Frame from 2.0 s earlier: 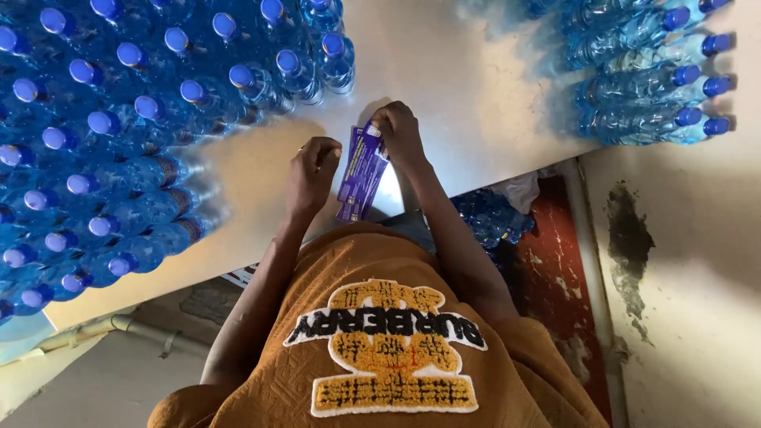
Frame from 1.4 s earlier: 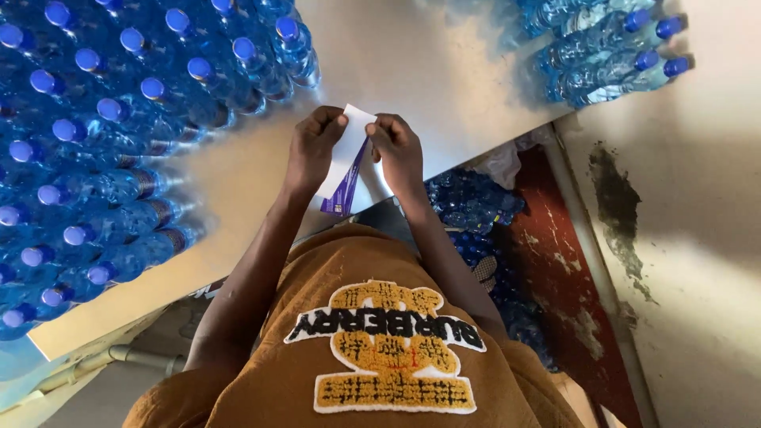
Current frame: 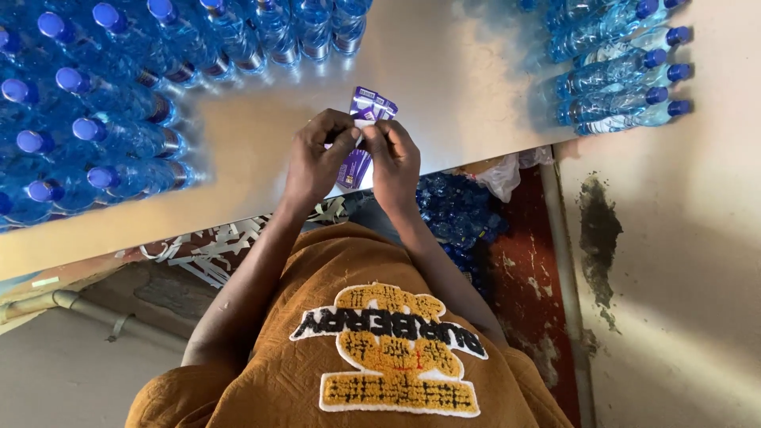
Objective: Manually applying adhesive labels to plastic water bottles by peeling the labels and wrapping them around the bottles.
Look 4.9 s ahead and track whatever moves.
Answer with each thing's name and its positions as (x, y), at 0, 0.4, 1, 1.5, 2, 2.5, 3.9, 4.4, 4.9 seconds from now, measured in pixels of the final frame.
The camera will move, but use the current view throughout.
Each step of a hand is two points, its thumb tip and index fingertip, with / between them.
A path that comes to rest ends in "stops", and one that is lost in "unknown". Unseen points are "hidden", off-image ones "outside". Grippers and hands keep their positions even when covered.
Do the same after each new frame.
purple adhesive label: (360, 133) (338, 163) (350, 150) (346, 135) (183, 117) (296, 179) (505, 210) (478, 68) (421, 123)
blue plastic water bottle: hidden hidden hidden hidden hidden hidden (574, 83) (443, 93) (437, 95)
left hand: (358, 131)/(357, 131) (330, 130)/(334, 132) (348, 150)/(348, 148) (333, 139)/(329, 138) (162, 116)/(150, 106) (302, 162)/(294, 151) (579, 101)/(586, 67) (447, 130)/(434, 93) (417, 112)/(405, 105)
right hand: (371, 131)/(366, 128) (354, 142)/(353, 142) (367, 128)/(364, 135) (345, 141)/(360, 119) (349, 220)/(350, 202) (300, 162)/(291, 161) (507, 236)/(526, 231) (502, 107)/(513, 102) (454, 132)/(447, 139)

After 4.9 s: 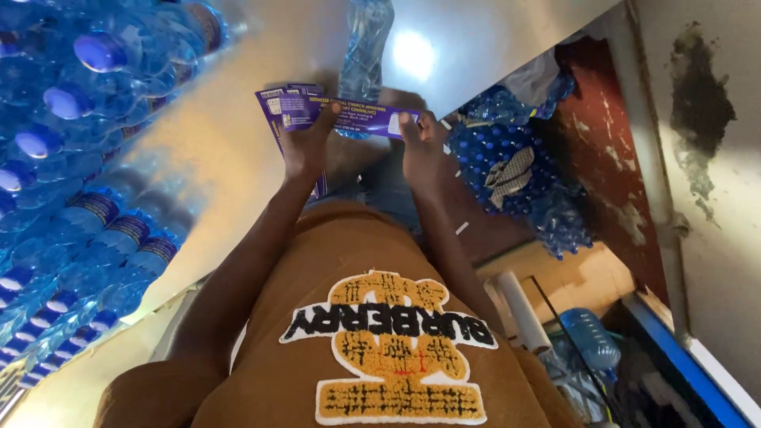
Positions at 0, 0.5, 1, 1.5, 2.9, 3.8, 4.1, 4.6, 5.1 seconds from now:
purple adhesive label: (354, 117) (347, 105) (338, 102) (310, 96) (231, 250) (117, 200) (118, 195) (109, 209) (109, 209)
blue plastic water bottle: (363, 62) (363, 62) (348, 70) (316, 59) (236, 192) (97, 210) (95, 215) (77, 228) (77, 228)
purple adhesive label: hidden hidden hidden hidden hidden (284, 178) (293, 150) (285, 165) (278, 158)
left hand: (343, 105)/(325, 99) (338, 97)/(319, 91) (318, 86)/(320, 86) (302, 83)/(313, 85) (248, 221)/(247, 160) (131, 172)/(92, 209) (145, 187)/(112, 215) (225, 140)/(210, 130) (277, 121)/(282, 108)
right hand: (404, 112)/(402, 116) (407, 106)/(406, 106) (374, 95)/(366, 98) (328, 90)/(330, 63) (341, 67)/(213, 96) (254, 139)/(248, 108) (267, 111)/(267, 79) (287, 107)/(270, 110) (307, 135)/(294, 107)

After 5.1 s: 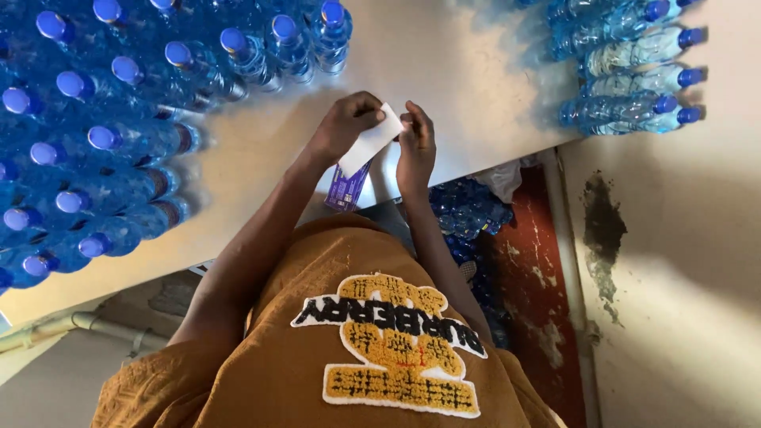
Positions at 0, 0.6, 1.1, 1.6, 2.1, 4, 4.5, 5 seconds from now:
purple adhesive label: (370, 140) (331, 130) (27, 212) (176, 244) (198, 223) (576, 160) (541, 138) (535, 225)
white label backing strip: hidden hidden hidden hidden (178, 243) (226, 221) hidden hidden
left hand: (382, 115)/(386, 110) (313, 126)/(314, 124) outside (160, 232)/(161, 204) (193, 227)/(162, 227) (237, 258)/(234, 233) (472, 82)/(465, 43) (542, 35)/(520, 0)
right hand: (409, 125)/(410, 103) (339, 133)/(347, 118) (268, 216)/(275, 219) (172, 225)/(159, 212) (222, 202)/(220, 190) (638, 184)/(620, 188) (542, 195)/(537, 190) (542, 229)/(563, 231)

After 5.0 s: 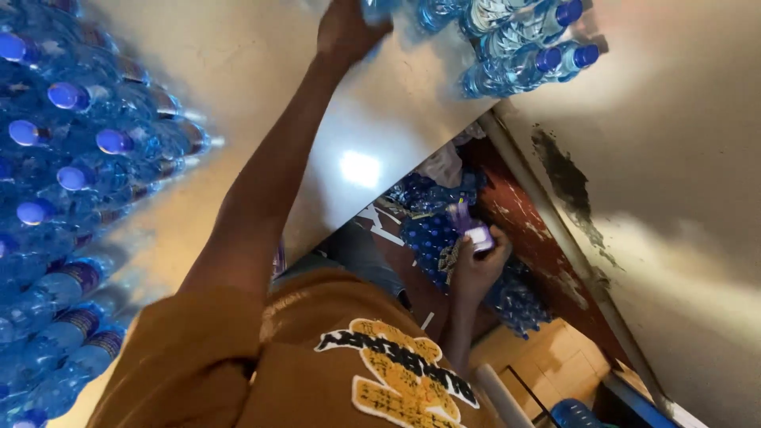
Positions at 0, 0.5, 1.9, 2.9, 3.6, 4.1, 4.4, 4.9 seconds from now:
purple adhesive label: (468, 226) (326, 152) (295, 186) (256, 195) (239, 210) (241, 250) (200, 266) (116, 270)
blue plastic water bottle: (378, 12) (321, 159) (296, 153) (267, 158) (281, 167) (285, 208) (231, 218) (105, 282)
left hand: (400, 20)/outside (334, 195)/(309, 163) (281, 180)/(271, 184) (244, 180)/(244, 179) (266, 214)/(241, 181) (246, 239)/(242, 214) (202, 232)/(206, 218) (143, 266)/(91, 278)
right hand: (470, 235)/(493, 229) (367, 187)/(381, 163) (337, 175)/(337, 182) (263, 145)/(265, 143) (358, 127)/(283, 118) (344, 160)/(300, 158) (303, 180)/(234, 161) (177, 247)/(176, 209)

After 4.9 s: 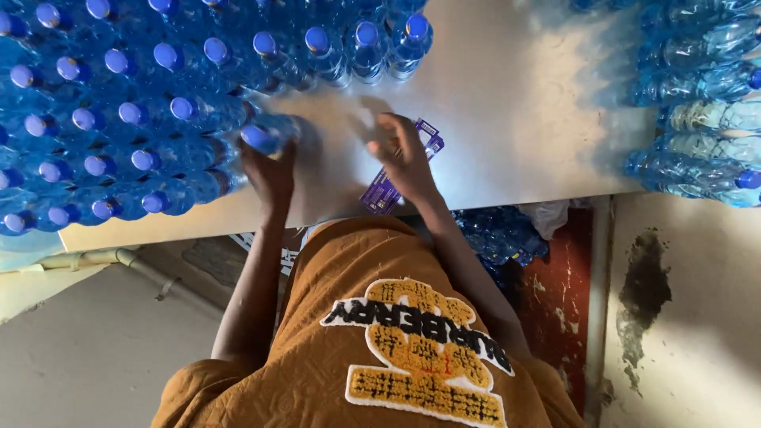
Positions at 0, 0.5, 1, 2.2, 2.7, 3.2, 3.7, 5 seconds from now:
purple adhesive label: (289, 131) (281, 117) (281, 117) hidden hidden hidden hidden hidden
blue plastic water bottle: (274, 134) (254, 112) stops
purple adhesive label: (395, 176) (398, 172) (402, 178) (268, 211) (181, 247) (184, 262) (163, 253) (428, 126)
left hand: (296, 142)/(258, 125) (277, 134)/(256, 145) (422, 140)/(433, 137) (259, 205)/(264, 200) (210, 233)/(207, 231) (151, 271)/(141, 267) (66, 302)/(62, 296) (231, 246)/(229, 243)
right hand: (370, 144)/(380, 114) (418, 135)/(433, 125) (440, 150)/(433, 145) (274, 188)/(274, 191) (192, 269)/(187, 215) (222, 221)/(216, 211) (232, 206)/(242, 223) (477, 135)/(474, 153)

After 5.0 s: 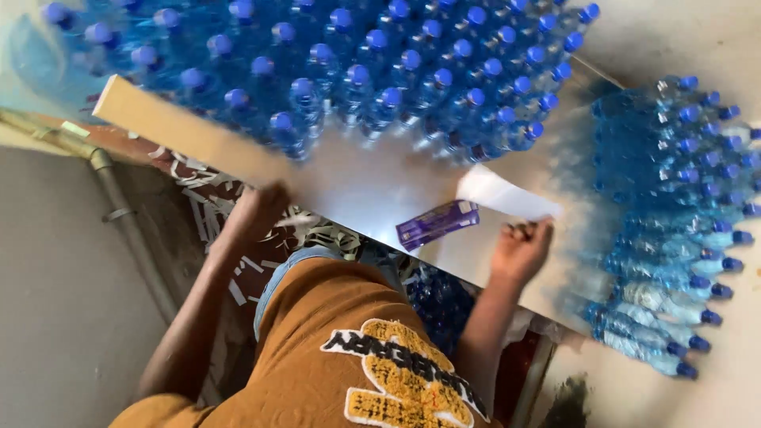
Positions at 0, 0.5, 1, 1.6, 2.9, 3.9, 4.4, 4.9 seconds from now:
purple adhesive label: (509, 195) (528, 334) (548, 373) (529, 222) (489, 220) (479, 200) (521, 180) (559, 214)
blue plastic water bottle: hidden hidden hidden (525, 218) (513, 212) (498, 190) (561, 193) (607, 229)
left hand: (276, 201)/(276, 198) (536, 224)/(542, 199) unknown
right hand: (542, 219)/(535, 230) (511, 368)/(505, 364) (535, 380)/(546, 390) (537, 254)/(546, 253) (510, 247)/(499, 248) (498, 208)/(492, 195) (579, 193)/(571, 178) (657, 252)/(640, 214)

